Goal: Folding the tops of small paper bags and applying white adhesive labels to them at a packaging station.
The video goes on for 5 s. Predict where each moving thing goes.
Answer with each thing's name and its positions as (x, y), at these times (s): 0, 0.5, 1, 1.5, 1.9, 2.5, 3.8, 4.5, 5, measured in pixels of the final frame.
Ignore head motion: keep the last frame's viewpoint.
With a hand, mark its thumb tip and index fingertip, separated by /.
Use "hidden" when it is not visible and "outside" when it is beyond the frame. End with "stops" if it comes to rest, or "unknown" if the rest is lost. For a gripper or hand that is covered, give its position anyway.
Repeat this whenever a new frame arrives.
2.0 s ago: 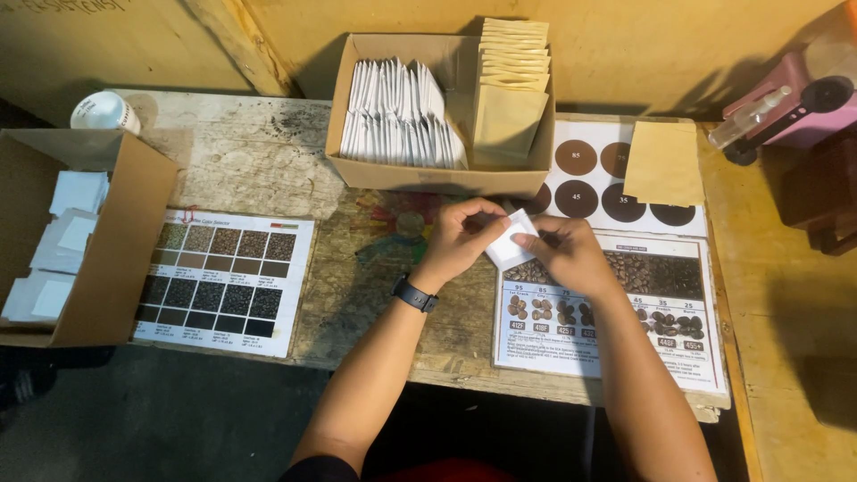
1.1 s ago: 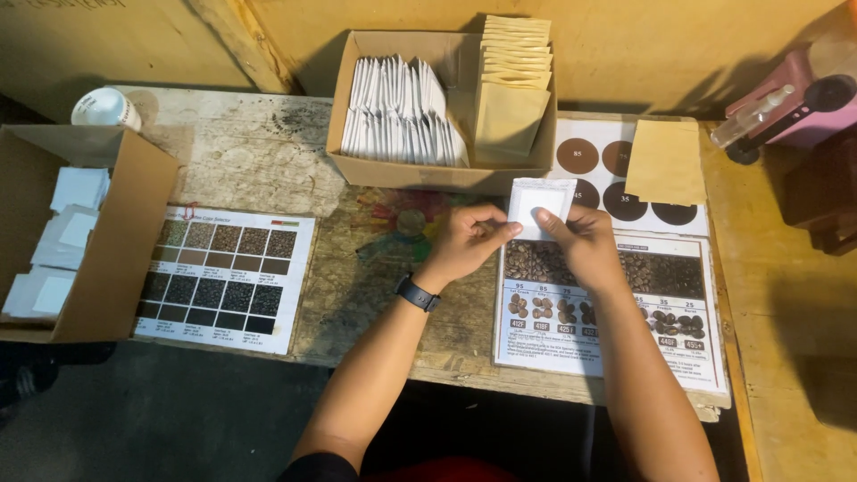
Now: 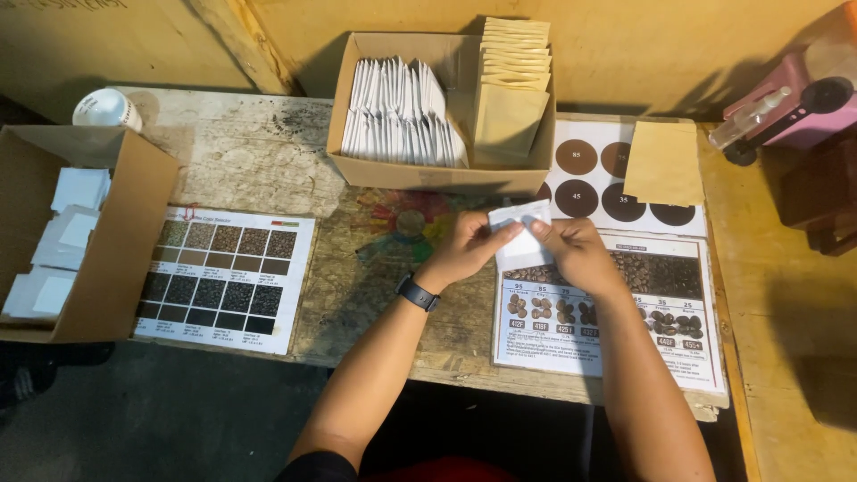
white filter sachet: (522, 234) (520, 250) (581, 246) (572, 266) stops
tan paper pouch: (664, 163) (664, 163) (664, 163) (664, 163) (655, 164) (590, 237) (515, 237) (520, 244) (522, 247)
left hand: (519, 230)/(503, 254) (516, 222)/(509, 242) (511, 217)/(502, 232) (515, 226)/(504, 240) (515, 225)/(504, 241) (550, 276)/(533, 206) (522, 275)/(540, 195) (511, 274)/(542, 199) (510, 276)/(545, 210)
right hand: (533, 224)/(541, 263) (524, 233)/(535, 268) (608, 223)/(610, 252) (637, 212)/(654, 173) (653, 196)/(659, 199) (637, 233)/(626, 228) (549, 248)/(538, 239) (551, 266)/(525, 258) (550, 266)/(531, 270)

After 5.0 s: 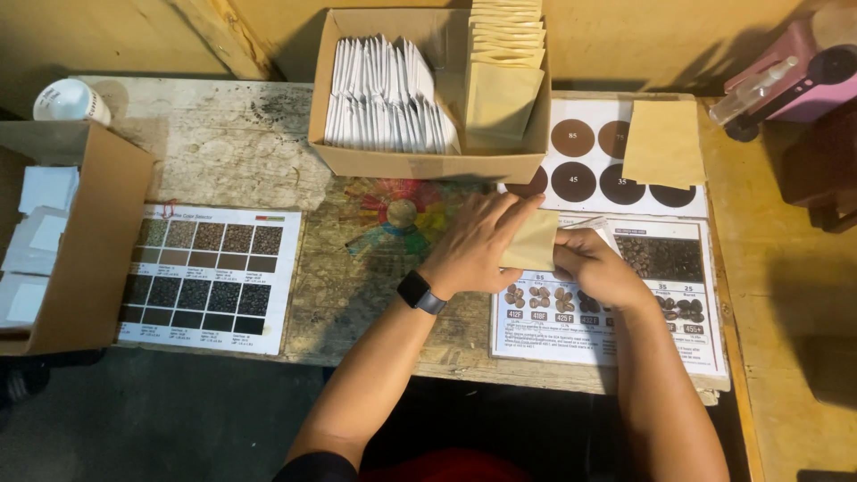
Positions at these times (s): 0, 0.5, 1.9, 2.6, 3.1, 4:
white filter sachet: (599, 232) (599, 232) hidden hidden (581, 242) (567, 252)
tan paper pouch: (522, 238) (529, 243) (521, 231) (519, 227) (508, 213) (502, 239)
left hand: (509, 266)/(544, 197) (509, 259)/(543, 193) (510, 261)/(525, 198) (510, 253)/(521, 201) (508, 239)/(507, 188) (491, 264)/(508, 212)
right hand: (550, 255)/(530, 260) (553, 261)/(533, 262) (548, 248)/(535, 252) (539, 242)/(534, 245) (565, 253)/(620, 235) (572, 275)/(564, 230)

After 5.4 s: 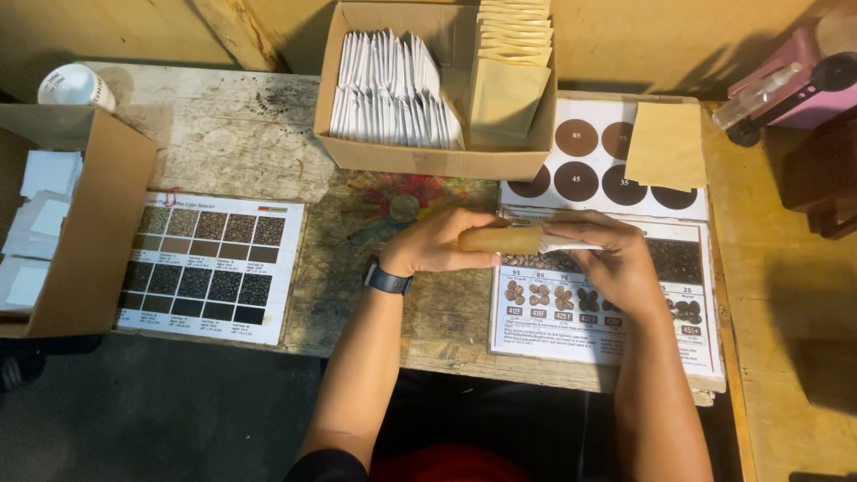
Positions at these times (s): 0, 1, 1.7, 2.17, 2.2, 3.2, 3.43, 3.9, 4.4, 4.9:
white filter sachet: (565, 242) (561, 244) (558, 243) (559, 244) (559, 244) (563, 211) (561, 215) (551, 223) (546, 231) hidden
tan paper pouch: (499, 240) (503, 237) (502, 234) (504, 235) (504, 235) (512, 218) (513, 219) (511, 229) (512, 234) (548, 208)
left hand: (497, 263)/(507, 238) (500, 245)/(503, 257) (500, 243)/(516, 234) (509, 253)/(518, 225) (508, 254)/(516, 225) (491, 248)/(509, 184) (483, 248)/(511, 185) (503, 256)/(527, 189) (504, 257)/(543, 200) (546, 247)/(523, 167)
right hand: (557, 246)/(547, 231) (548, 242)/(544, 238) (545, 242)/(541, 240) (556, 240)/(548, 239) (555, 241)/(546, 241) (581, 221)/(569, 215) (578, 224)/(562, 234) (544, 238)/(530, 235) (540, 249)/(531, 243) (577, 220)/(570, 213)

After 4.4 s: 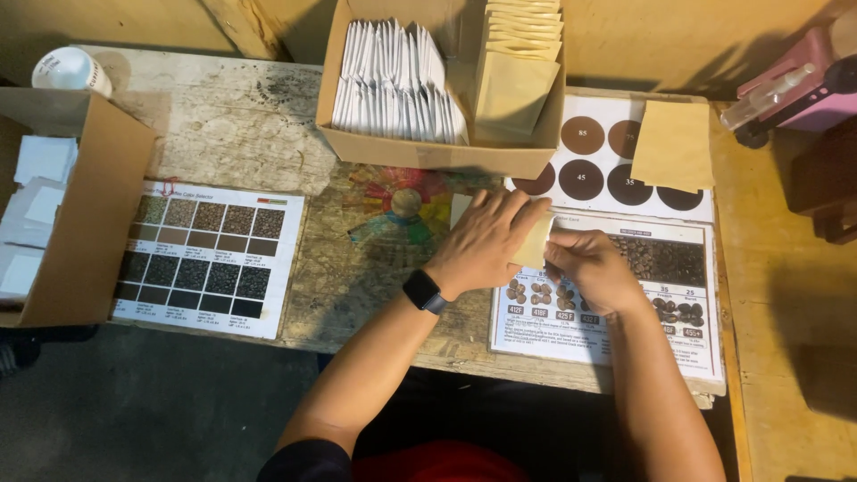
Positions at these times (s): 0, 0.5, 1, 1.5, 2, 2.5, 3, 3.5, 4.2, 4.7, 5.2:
tan paper pouch: (516, 234) (554, 209) (531, 213) (529, 209) (534, 201) (534, 198) (538, 200) (539, 202) (538, 203) (531, 203) (482, 207)
left hand: (507, 257)/(548, 200) (551, 249)/(530, 167) (515, 208)/(491, 133) (513, 209)/(503, 154) (518, 212)/(506, 175) (523, 216)/(509, 172) (527, 221)/(515, 178) (526, 224)/(519, 185) (509, 196)/(507, 192) (520, 210)/(506, 168) (466, 193)/(482, 136)
right hand: (544, 250)/(534, 244) (582, 222)/(574, 214) (551, 241)/(545, 233) (559, 238)/(556, 230) (562, 237)/(557, 225) (546, 231)/(543, 226) (550, 239)/(553, 229) (548, 239)/(550, 236) (557, 235)/(563, 226) (547, 240)/(547, 232) (509, 262)/(496, 254)

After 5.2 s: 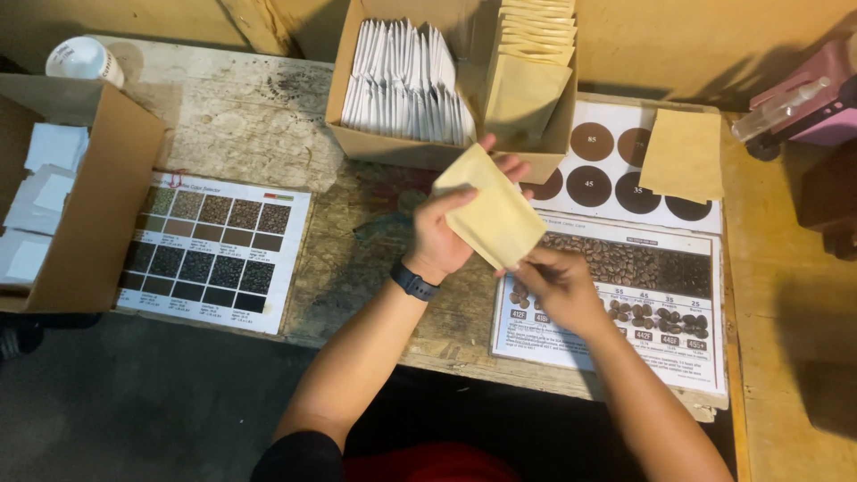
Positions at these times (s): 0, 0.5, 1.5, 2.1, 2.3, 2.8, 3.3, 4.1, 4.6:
tan paper pouch: (490, 208) (477, 204) (479, 210) (480, 210) (482, 212) (490, 210) (495, 207) (538, 206) (590, 230)
left hand: (475, 193)/(493, 136) (432, 170)/(476, 131) (441, 169)/(504, 147) (442, 170)/(504, 148) (446, 171)/(507, 149) (499, 202)/(521, 155) (509, 209)/(527, 157) (535, 205)/(519, 199) (548, 251)/(540, 249)
right hand: (515, 263)/(502, 256) (510, 271)/(502, 257) (502, 276)/(494, 257) (501, 275)/(493, 261) (499, 275)/(494, 265) (508, 273)/(503, 269) (515, 268)/(506, 267) (564, 238)/(560, 234) (620, 216)/(616, 217)

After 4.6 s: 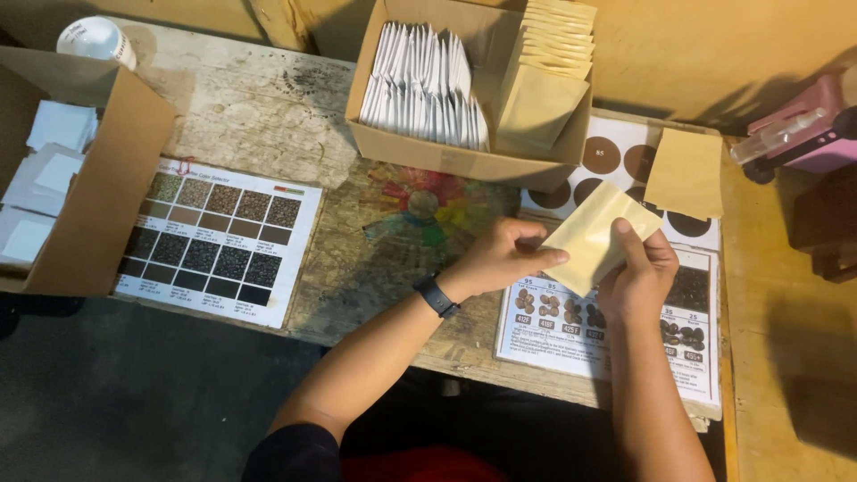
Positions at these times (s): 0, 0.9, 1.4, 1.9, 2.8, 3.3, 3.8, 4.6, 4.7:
tan paper pouch: (599, 238) (565, 225) (554, 242) (587, 227) (596, 216) (567, 244) (565, 254) (561, 235) (580, 234)
left hand: (559, 257)/(550, 255) (553, 225)/(544, 230) (549, 225)/(541, 236) (557, 231)/(550, 232) (551, 225)/(538, 231) (565, 242)/(559, 237) (557, 249)/(559, 238) (566, 241)/(566, 231) (555, 235)/(547, 231)
right hand: (626, 227)/(622, 227) (538, 258)/(536, 254) (553, 251)/(549, 253) (601, 223)/(589, 222) (554, 235)/(553, 251) (540, 246)/(549, 241) (557, 244)/(556, 229) (573, 241)/(557, 232) (596, 238)/(580, 231)

